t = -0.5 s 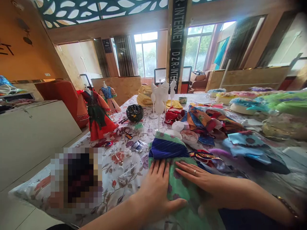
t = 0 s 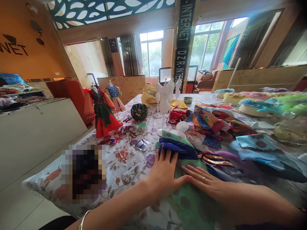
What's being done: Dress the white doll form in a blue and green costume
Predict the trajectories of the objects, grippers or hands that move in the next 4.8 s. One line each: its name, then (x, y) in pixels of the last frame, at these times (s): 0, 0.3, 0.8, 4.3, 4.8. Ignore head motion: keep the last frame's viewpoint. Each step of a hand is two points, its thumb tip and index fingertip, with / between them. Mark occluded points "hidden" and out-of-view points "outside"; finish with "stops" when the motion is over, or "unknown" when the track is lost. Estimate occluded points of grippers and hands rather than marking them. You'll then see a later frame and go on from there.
green floral and blue striped costume fabric: (189, 181) (189, 181) (189, 181) (185, 177) (183, 180)
left hand: (192, 175)/(178, 151) (180, 159)/(177, 147) (182, 162)/(178, 144) (195, 187)/(186, 162) (192, 183)/(183, 161)
right hand: (221, 220)/(185, 177) (199, 220)/(174, 179) (186, 203)/(174, 174) unknown

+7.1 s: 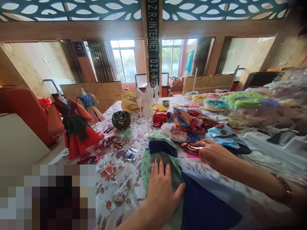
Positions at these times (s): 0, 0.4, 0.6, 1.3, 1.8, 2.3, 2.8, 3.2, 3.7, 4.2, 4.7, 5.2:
green floral and blue striped costume fabric: (175, 178) (175, 177) (176, 177) (179, 177) (183, 175) (183, 175) (183, 179) (182, 179) (181, 178) (179, 178) (182, 179) (182, 179)
white translucent tape roll: (165, 133) (165, 133) (165, 133) (165, 133) (165, 133) (165, 133) (165, 133) (165, 133) (168, 132) (165, 138) (160, 148) (163, 156)
left hand: (184, 184)/(168, 163) (184, 182)/(166, 159) (187, 182)/(166, 160) (190, 185)/(168, 159) (195, 188)/(170, 158) (193, 186)/(169, 158) (194, 187)/(168, 158) (191, 183)/(166, 157) (187, 179)/(166, 158) (188, 181)/(166, 159) (176, 167)/(162, 150) (174, 164)/(175, 169)
right hand: (199, 155)/(201, 163) (176, 159)/(180, 162) (181, 156)/(179, 158) (156, 151)/(148, 148) (165, 148)/(156, 141) (156, 148)/(151, 144) (156, 146)/(151, 143) (159, 138)/(156, 139) (172, 128)/(171, 129) unknown

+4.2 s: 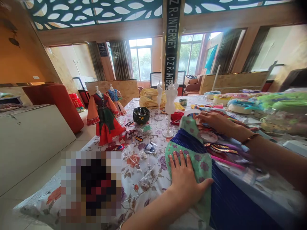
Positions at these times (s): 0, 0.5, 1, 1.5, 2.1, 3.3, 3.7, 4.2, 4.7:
white translucent tape roll: (191, 133) (191, 141) (195, 147) (198, 148) (200, 146) (197, 143) (198, 142) (198, 140) (194, 143)
left hand: (215, 177)/(188, 154) (203, 162)/(186, 144) (200, 158)/(201, 164) (203, 160)/(203, 154) (208, 159)/(197, 140) (211, 161)/(201, 143) (206, 163)/(200, 144) (202, 158)/(201, 149) (203, 159)/(202, 153)

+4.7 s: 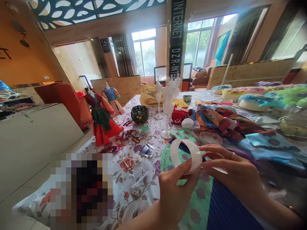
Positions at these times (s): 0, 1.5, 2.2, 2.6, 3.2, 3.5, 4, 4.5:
white translucent tape roll: (186, 157) (187, 158) (188, 154) (187, 154) (187, 152) (188, 152) (185, 150) (182, 152)
left hand: (199, 172)/(199, 164) (200, 175)/(206, 175) (199, 169)/(198, 174) (198, 168)/(194, 175) (199, 168)/(195, 175) (199, 167)/(196, 175) (196, 164)/(193, 172) (194, 164)/(193, 172)
right hand: (204, 169)/(202, 169) (204, 164)/(203, 170) (208, 164)/(210, 174) (205, 164)/(209, 157) (203, 161)/(199, 155) (204, 164)/(196, 156) (202, 160)/(198, 157) (198, 162)/(198, 160)

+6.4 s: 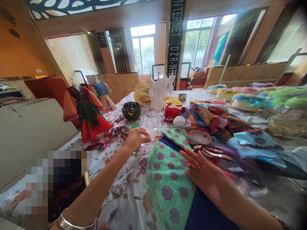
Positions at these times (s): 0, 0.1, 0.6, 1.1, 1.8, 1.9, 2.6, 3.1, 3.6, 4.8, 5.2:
left hand: (151, 140)/(151, 137) (150, 140)/(151, 136) (137, 143)/(138, 144) (125, 163)/(127, 168) (128, 163)/(124, 168) (127, 163)/(124, 168) (186, 149)/(184, 154) (193, 144)/(190, 150) (194, 145)/(190, 151) (189, 144)/(179, 141) (182, 142)/(186, 143)
right hand: (196, 150)/(186, 150) (197, 150)/(186, 150) (195, 151)/(187, 151) (195, 151)/(186, 151) (196, 151)/(187, 151) (195, 151)/(187, 151) (205, 154)/(193, 147) (213, 170)/(203, 151) (207, 161)/(196, 152) (214, 162)/(201, 151) (215, 152)/(196, 144)

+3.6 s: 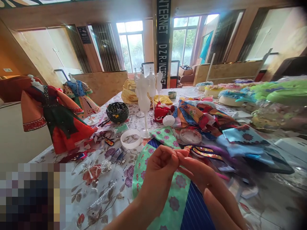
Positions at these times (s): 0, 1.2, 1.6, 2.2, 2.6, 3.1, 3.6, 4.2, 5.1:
left hand: (182, 153)/(177, 160) (176, 152)/(166, 148) (169, 149)/(173, 149) (171, 157)/(177, 157) (168, 156)/(168, 157) (166, 153)/(169, 153) (173, 154)/(173, 158) (180, 160)/(186, 164) (189, 170)/(187, 168)
right hand: (197, 172)/(185, 160) (204, 174)/(190, 159) (205, 158)/(185, 150) (201, 154)/(189, 153) (202, 152)/(185, 148) (199, 157)/(181, 152) (188, 157)/(179, 150) (188, 158)/(184, 162) (184, 165)/(187, 170)

